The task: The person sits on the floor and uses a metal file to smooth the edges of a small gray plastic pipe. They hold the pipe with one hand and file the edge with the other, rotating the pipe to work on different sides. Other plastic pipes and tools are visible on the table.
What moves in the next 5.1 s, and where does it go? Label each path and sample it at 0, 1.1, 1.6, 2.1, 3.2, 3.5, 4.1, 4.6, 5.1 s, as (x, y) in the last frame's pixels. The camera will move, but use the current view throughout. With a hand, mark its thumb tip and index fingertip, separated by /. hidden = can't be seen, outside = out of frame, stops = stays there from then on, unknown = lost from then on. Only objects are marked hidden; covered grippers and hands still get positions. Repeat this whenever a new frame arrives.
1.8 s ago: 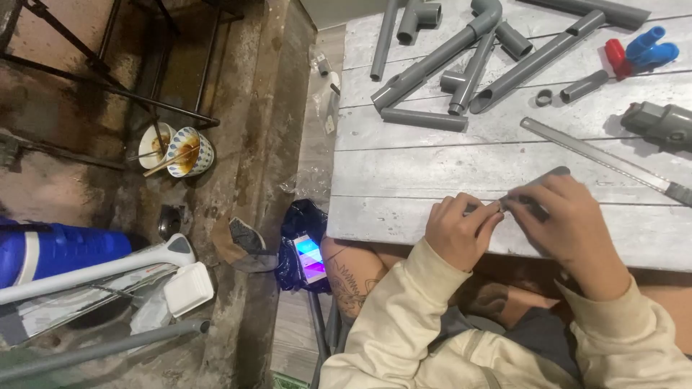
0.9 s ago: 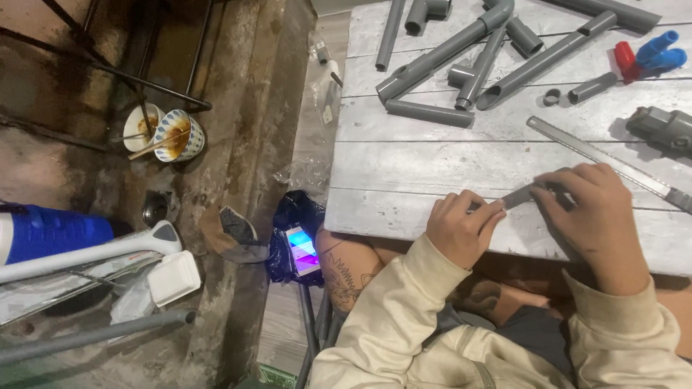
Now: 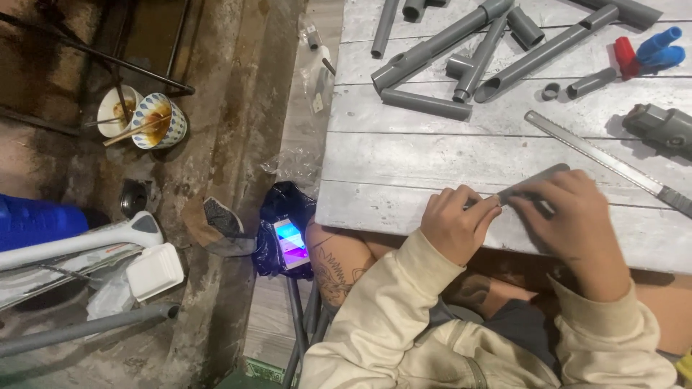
small gray plastic pipe piece: (529, 198) (532, 196) (548, 187) (549, 195) (557, 191) (556, 187) (535, 205) (569, 194) (618, 177)
right hand: (512, 201)/(517, 195) (514, 198)/(514, 191) (528, 188)/(532, 179) (528, 196)/(533, 189) (538, 195)/(542, 190) (538, 191)/(540, 180) (518, 209)/(519, 196) (571, 207)/(577, 191) (612, 193)/(621, 173)

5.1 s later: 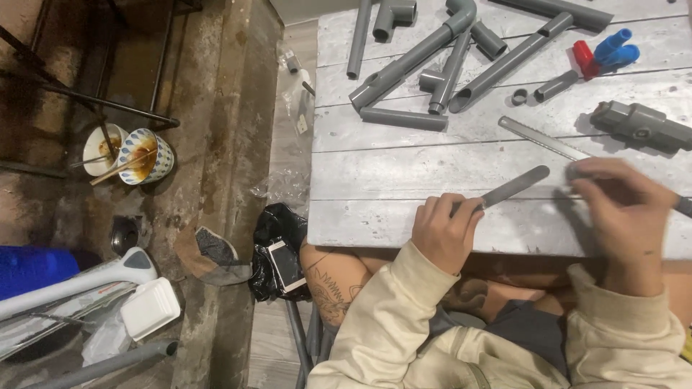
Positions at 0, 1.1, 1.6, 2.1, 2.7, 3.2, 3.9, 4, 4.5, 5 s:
small gray plastic pipe piece: (577, 173) (523, 193) (527, 185) (528, 186) (519, 220) (524, 204) (538, 177) (539, 175) (538, 171) (533, 169)
right hand: (574, 188)/(579, 169) (515, 199)/(512, 182) (511, 194)/(518, 166) (511, 198)/(519, 168) (528, 227)/(515, 208) (524, 221)/(519, 195) (534, 185)/(530, 162) (536, 184)/(531, 160) (537, 181)/(532, 157) (526, 173)/(527, 152)

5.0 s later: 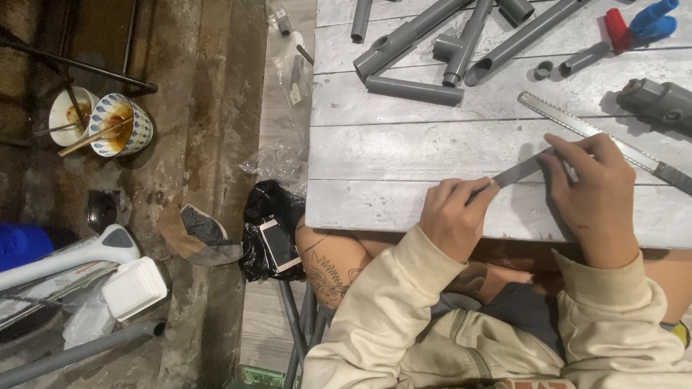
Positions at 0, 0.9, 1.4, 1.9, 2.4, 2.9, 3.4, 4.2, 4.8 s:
small gray plastic pipe piece: (555, 153) (521, 174) (554, 156) (592, 162) (589, 166) (528, 171) (538, 145) (519, 164) (533, 142)
right hand: (545, 158)/(550, 135) (512, 175)/(512, 162) (546, 157)/(549, 146) (591, 167)/(599, 152) (587, 168)/(596, 157) (523, 174)/(527, 160) (531, 153)/(534, 134) (511, 168)/(511, 149) (526, 149)/(527, 130)

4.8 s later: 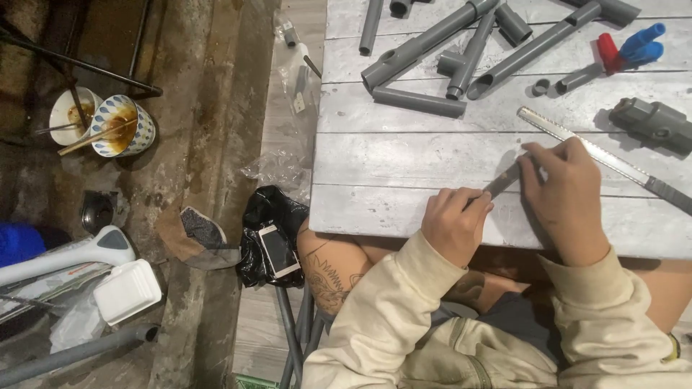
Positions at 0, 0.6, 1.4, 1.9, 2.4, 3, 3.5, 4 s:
flat gray file with rounded tip: (498, 185) (503, 200) (496, 206) (503, 196) (501, 198) (501, 197) (506, 192) (502, 190)
small gray plastic pipe piece: (531, 156) (543, 184) (542, 200) (536, 182) (528, 185) (542, 177) (499, 197) (505, 193)
left hand: (486, 206)/(490, 193) (482, 206)/(494, 202) (510, 225)/(491, 189) (484, 218)/(497, 193) (481, 216)/(494, 187) stops
right hand: (524, 162)/(525, 144) (537, 191)/(539, 173) (537, 208)/(541, 186) (527, 187)/(533, 173) (518, 187)/(522, 173) (528, 179)/(536, 161) (496, 203)/(498, 187) (497, 194)/(498, 177)

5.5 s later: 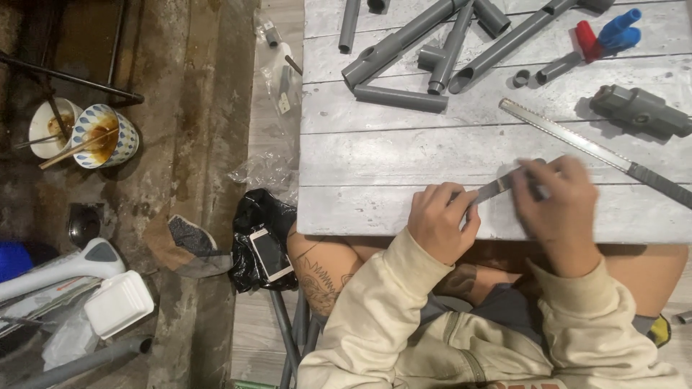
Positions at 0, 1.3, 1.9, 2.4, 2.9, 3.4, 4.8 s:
small gray plastic pipe piece: (528, 174) (532, 166) (510, 179) (524, 172) (529, 170) (520, 175) (541, 178)
left hand: (471, 207)/(474, 194) (470, 208)/(474, 196) (469, 208)/(474, 198) (469, 210)/(474, 198) (472, 211)/(477, 201) (473, 211)/(480, 199) (487, 217)/(514, 195)
right hand: (515, 171)/(520, 161) (524, 165)/(527, 154) (504, 179)/(505, 167) (515, 168)/(518, 160) (523, 168)/(525, 158) (512, 177)/(514, 165) (526, 185)/(534, 162)

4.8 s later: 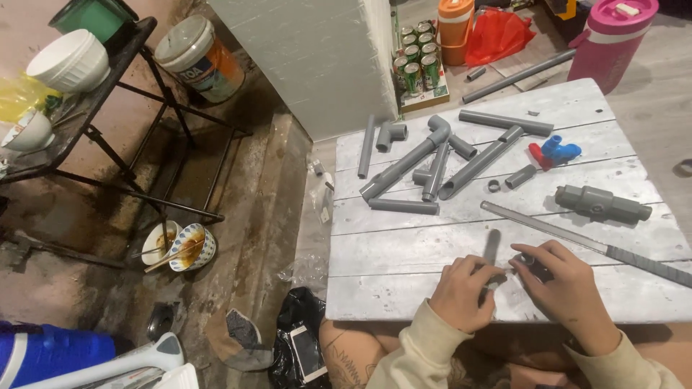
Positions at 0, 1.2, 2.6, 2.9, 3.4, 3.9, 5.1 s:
flat gray file with rounded tip: (488, 272) (509, 261) (501, 267) stops
small gray plastic pipe piece: (526, 260) (538, 245) (528, 253) (518, 263) (515, 263) (512, 259) (506, 270)
left hand: (486, 296)/(502, 274) (491, 284)/(491, 267) stops
right hand: (516, 268)/(516, 248) (528, 249)/(531, 237) (518, 256)/(520, 243) (508, 269)/(510, 252) (509, 276)/(519, 257) (508, 264)/(515, 262) (499, 270)/(506, 274)

